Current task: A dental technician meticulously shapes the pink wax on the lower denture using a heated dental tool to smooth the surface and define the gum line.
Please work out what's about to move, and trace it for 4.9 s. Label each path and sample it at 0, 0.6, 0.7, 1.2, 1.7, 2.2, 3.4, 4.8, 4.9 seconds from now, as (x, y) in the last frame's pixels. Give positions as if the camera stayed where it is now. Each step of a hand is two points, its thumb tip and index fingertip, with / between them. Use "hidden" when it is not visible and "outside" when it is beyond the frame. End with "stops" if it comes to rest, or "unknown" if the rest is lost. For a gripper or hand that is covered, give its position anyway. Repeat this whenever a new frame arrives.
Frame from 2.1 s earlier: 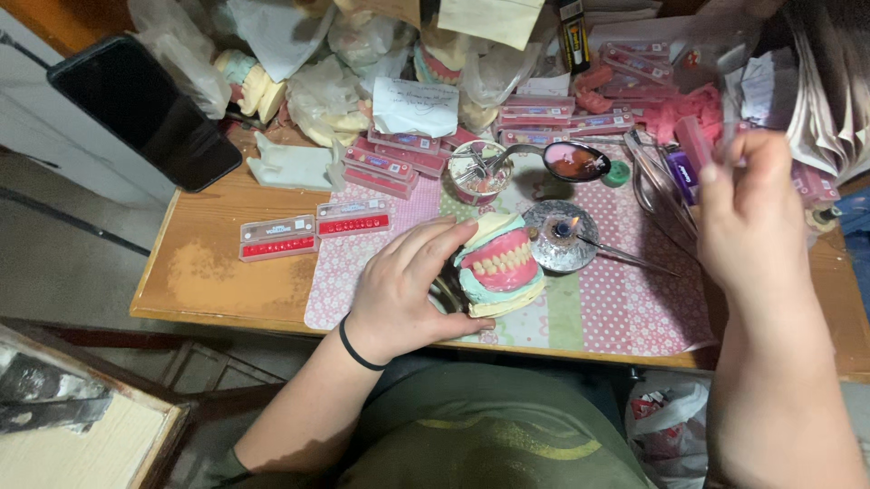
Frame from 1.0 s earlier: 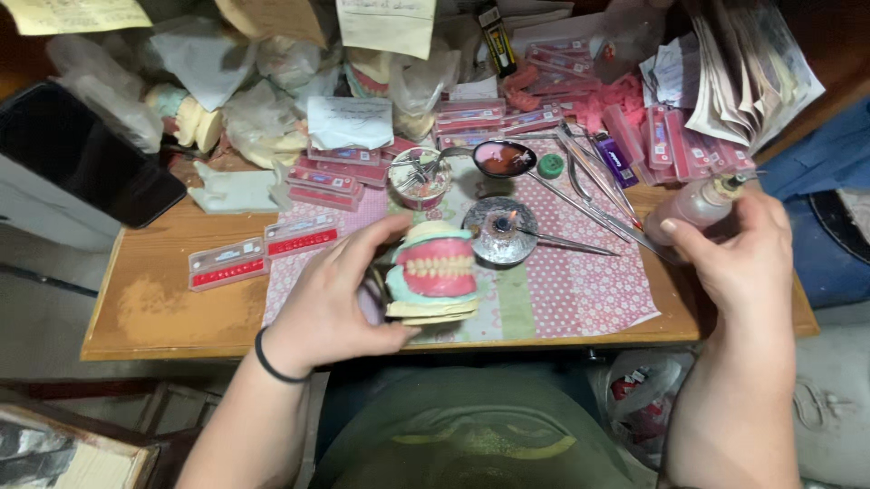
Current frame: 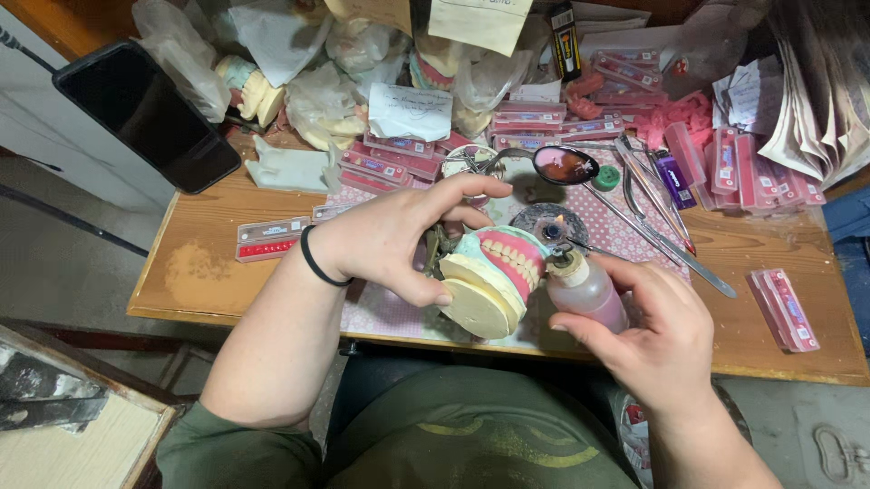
upper denture on plaster cast with articulator arm: (508, 251) (506, 252) (508, 250) (508, 249) (515, 239) (508, 237) (499, 223) (475, 222) (475, 226)
lower denture on plaster cast with articulator base: (489, 288) (483, 288) (481, 288) (479, 287) (472, 272) (465, 267) (452, 242) (476, 272) (474, 273)
plastic squeeze-bottle alcohol torch: (585, 291) (587, 300) (587, 300) (591, 301) (595, 289) (584, 289) (576, 269) (562, 270) (545, 275)
left hand: (446, 300)/(502, 196) (445, 301)/(496, 196) (440, 298)/(495, 194) (434, 295)/(493, 194) (422, 280)/(464, 185) (415, 275)/(459, 186) (402, 253)/(446, 187) (446, 305)/(433, 196) (456, 301)/(441, 193)
right hand: (552, 320)/(592, 264) (555, 329)/(595, 274) (553, 328)/(592, 275) (553, 323)/(599, 276) (547, 322)/(601, 262) (539, 322)/(588, 266) (532, 302)/(585, 248) (536, 306)/(585, 244) (521, 315)/(562, 236)

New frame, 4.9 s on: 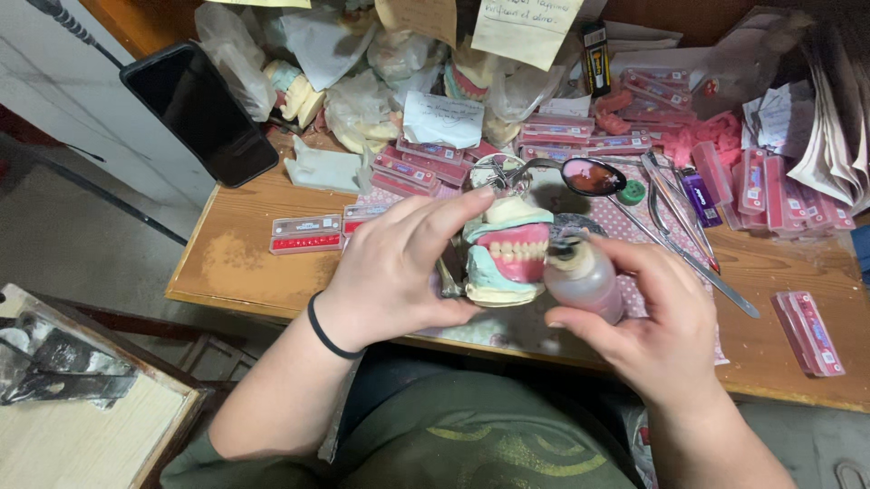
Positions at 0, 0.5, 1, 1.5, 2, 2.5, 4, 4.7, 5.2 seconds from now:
upper denture on plaster cast with articulator arm: (510, 231) (515, 230) (519, 237) (513, 227) (515, 224) (501, 221) (471, 239) (483, 228) (488, 225)
lower denture on plaster cast with articulator base: (506, 276) (508, 277) (516, 282) (510, 270) (509, 269) (507, 267) (478, 287) (469, 275) (463, 272)
plastic squeeze-bottle alcohol torch: (582, 278) (571, 273) (592, 279) (583, 304) (575, 302) (584, 291) (568, 292) (617, 285) (570, 299)
left hand: (484, 303)/(481, 197) (475, 310)/(511, 192) (476, 323)/(492, 181) (489, 292)/(481, 196) (491, 278)/(491, 205) (471, 291)/(472, 196) (477, 322)/(450, 205) (451, 313)/(471, 195) (430, 299)/(473, 199)
right hand: (549, 320)/(592, 246) (539, 309)/(583, 249) (559, 311)/(605, 258) (551, 332)/(594, 283) (543, 329)/(584, 281) (556, 319)/(598, 271) (547, 326)/(578, 273) (588, 310)/(636, 256) (543, 330)/(587, 270)

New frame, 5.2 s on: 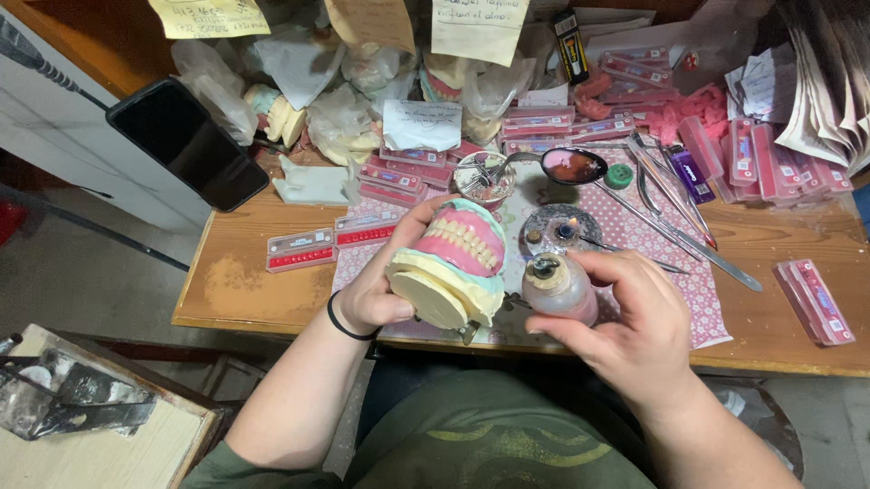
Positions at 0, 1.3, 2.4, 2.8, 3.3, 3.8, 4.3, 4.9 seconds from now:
upper denture on plaster cast with articulator arm: (466, 227) (399, 178) (416, 195) (450, 236) (448, 238) (450, 242) (451, 243) (440, 229)
lower denture on plaster cast with articulator base: (446, 276) (422, 224) (434, 244) (456, 282) (455, 283) (458, 286) (458, 286) (452, 291)
plastic squeeze-bottle alcohol torch: (559, 292) (750, 232) stops
left hand: (412, 307)/(451, 202) (422, 275)/(368, 159) (431, 277)/(389, 159) (440, 301)/(431, 204) (391, 279)/(430, 204) (443, 251)/(472, 205) (457, 249)/(463, 213) (455, 252)/(453, 197)
right hand: (531, 326)/(570, 262) (767, 256)/(777, 255) (479, 293)/(491, 276) (478, 316)/(487, 229) (476, 306)/(476, 242) (482, 305)/(479, 246) (480, 306)/(474, 245) (471, 330)/(472, 258)

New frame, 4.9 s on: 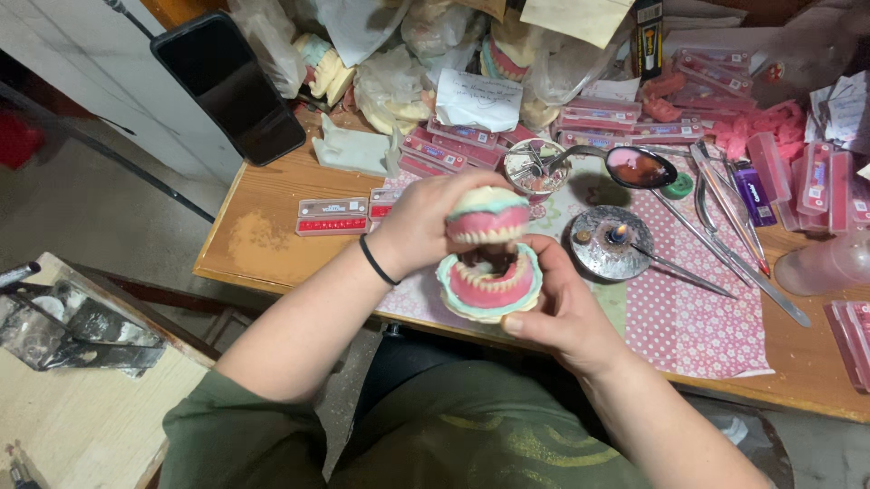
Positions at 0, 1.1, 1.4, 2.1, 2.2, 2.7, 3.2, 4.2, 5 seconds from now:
upper denture on plaster cast with articulator arm: (487, 216) (487, 197) (480, 189) (487, 187) (487, 184) (487, 186) (489, 185) (493, 262) (378, 181)
lower denture on plaster cast with articulator base: (489, 283) (495, 295) (487, 294) (491, 294) (491, 291) (494, 290) (496, 288) (507, 320) (516, 294)
clear denture tooth case with red strip: (332, 216) (332, 216) (332, 216) (287, 226) (262, 228) stops
clear denture tooth case with red strip: (385, 205) (385, 205) (385, 205) (363, 201) (338, 189) (308, 185) stops
left hand: (499, 243)/(506, 185) (506, 225)/(498, 157) (502, 220)/(485, 155) (386, 277)/(372, 205) (366, 261)/(341, 195) (365, 235)/(342, 172) (502, 232)/(484, 151) (509, 271)/(502, 216) (398, 210)/(353, 164)
right hand: (507, 327)/(513, 251) (553, 235)/(542, 206) (477, 354)/(550, 222) (482, 335)/(546, 225) (484, 333)/(545, 225) (484, 334)/(546, 222) (490, 325)/(563, 219) (549, 232)/(514, 246) (603, 228)/(544, 236)

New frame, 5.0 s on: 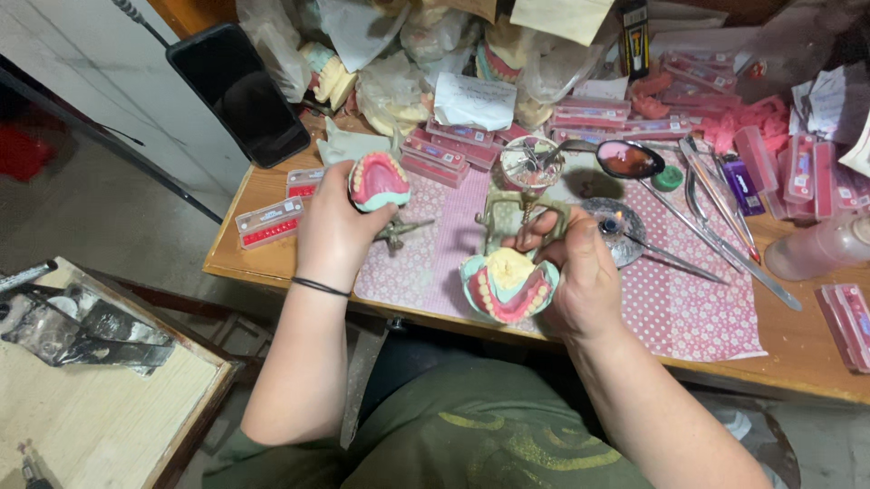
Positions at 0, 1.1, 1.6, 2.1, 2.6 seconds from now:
upper denture on plaster cast with articulator arm: (378, 182) (354, 198) stops
lower denture on plaster cast with articulator base: (510, 285) (523, 284) (523, 282) (523, 280) (527, 268)
left hand: (397, 210)/(354, 167) (466, 303)/(475, 218) (518, 354)/(495, 209) (517, 333)/(512, 226) (508, 311)/(506, 210)
right hand: (591, 219)/(535, 230) (615, 213)/(547, 218) (618, 206)/(552, 206) (614, 219)/(600, 177) (678, 281)/(693, 267)

